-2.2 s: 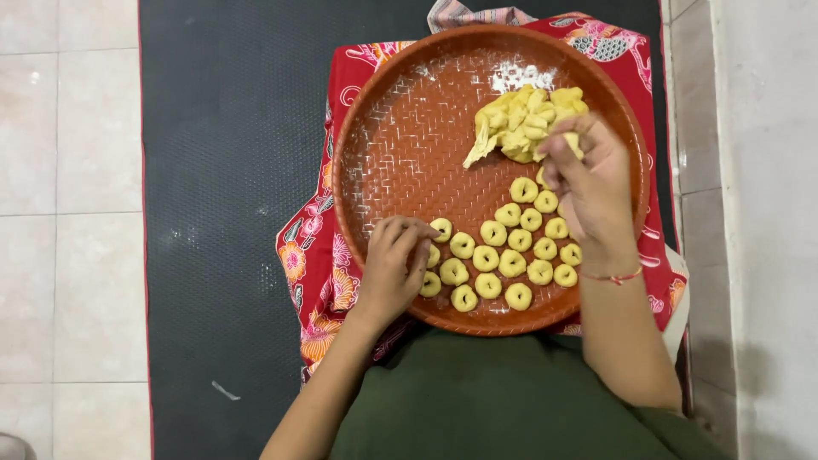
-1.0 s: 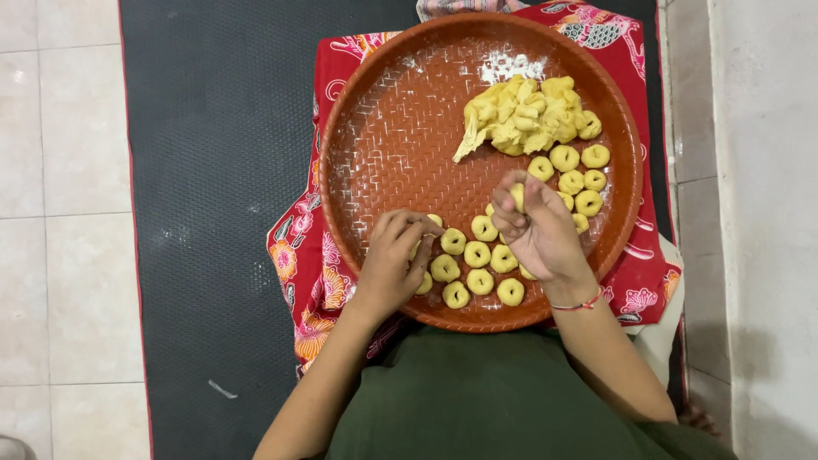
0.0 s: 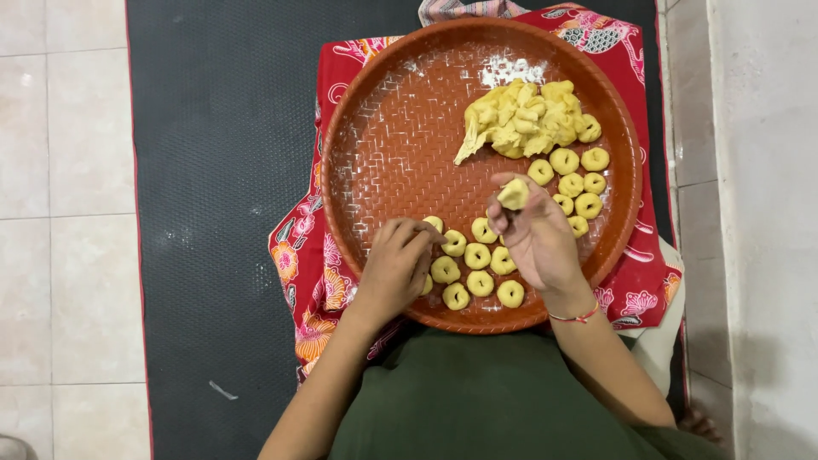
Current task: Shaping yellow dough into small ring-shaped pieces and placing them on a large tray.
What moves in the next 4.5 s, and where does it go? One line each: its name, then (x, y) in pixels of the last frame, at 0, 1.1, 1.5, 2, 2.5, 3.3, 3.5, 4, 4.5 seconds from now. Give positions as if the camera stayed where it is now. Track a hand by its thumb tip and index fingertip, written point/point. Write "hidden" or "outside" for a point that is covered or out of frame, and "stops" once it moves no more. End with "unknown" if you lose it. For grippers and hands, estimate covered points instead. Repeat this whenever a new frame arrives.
small piece of yellow dough: (514, 194) (510, 199) (505, 208) (498, 219) (453, 229) (437, 248) (445, 241) (451, 220) (463, 229)
left hand: (428, 248)/(441, 243) (429, 248)/(442, 244) (443, 249)/(447, 244) (457, 234)/(460, 226) (465, 233)/(461, 228) (432, 233)/(451, 247) (430, 239)/(459, 236) (457, 231)/(448, 225) (459, 230)/(463, 245)
right hand: (544, 185)/(500, 181) (515, 194)/(506, 186) (521, 192)/(511, 200) (488, 216)/(471, 213) (462, 241)/(453, 212) (527, 151)/(529, 169) (554, 97)/(554, 86) (448, 220)/(446, 206) (474, 208)/(469, 205)

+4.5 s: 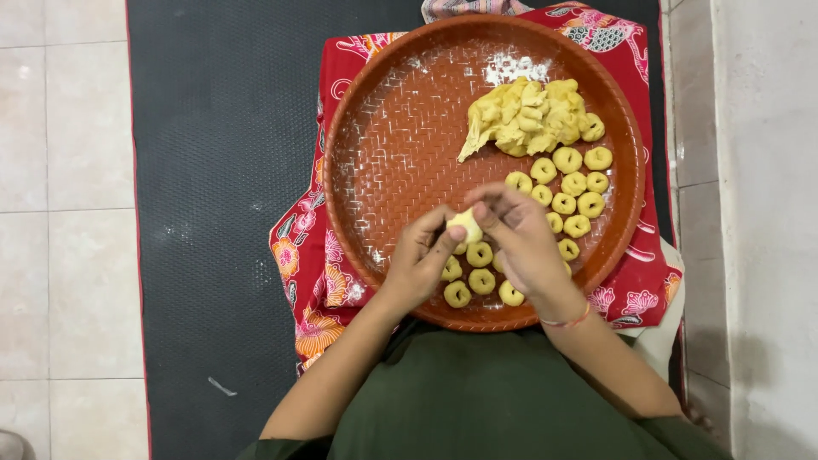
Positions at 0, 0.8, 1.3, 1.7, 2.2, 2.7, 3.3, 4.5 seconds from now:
small piece of yellow dough: (465, 227) (480, 231) (479, 239) (466, 227) (469, 235) (465, 217) (437, 211) (437, 215)
left hand: (461, 228)/(465, 243) (458, 221)/(473, 250) (459, 224)/(476, 248) (454, 222)/(470, 244) (456, 226)/(473, 236) (453, 207)/(462, 233) (428, 205)/(432, 233) (431, 210)/(435, 232)
right hand: (476, 206)/(471, 203) (482, 227)/(475, 218) (490, 235)/(486, 231) (468, 234)/(473, 212) (465, 240)/(464, 225) (461, 225)/(465, 201) (570, 194)/(563, 191) (549, 215)/(541, 213)

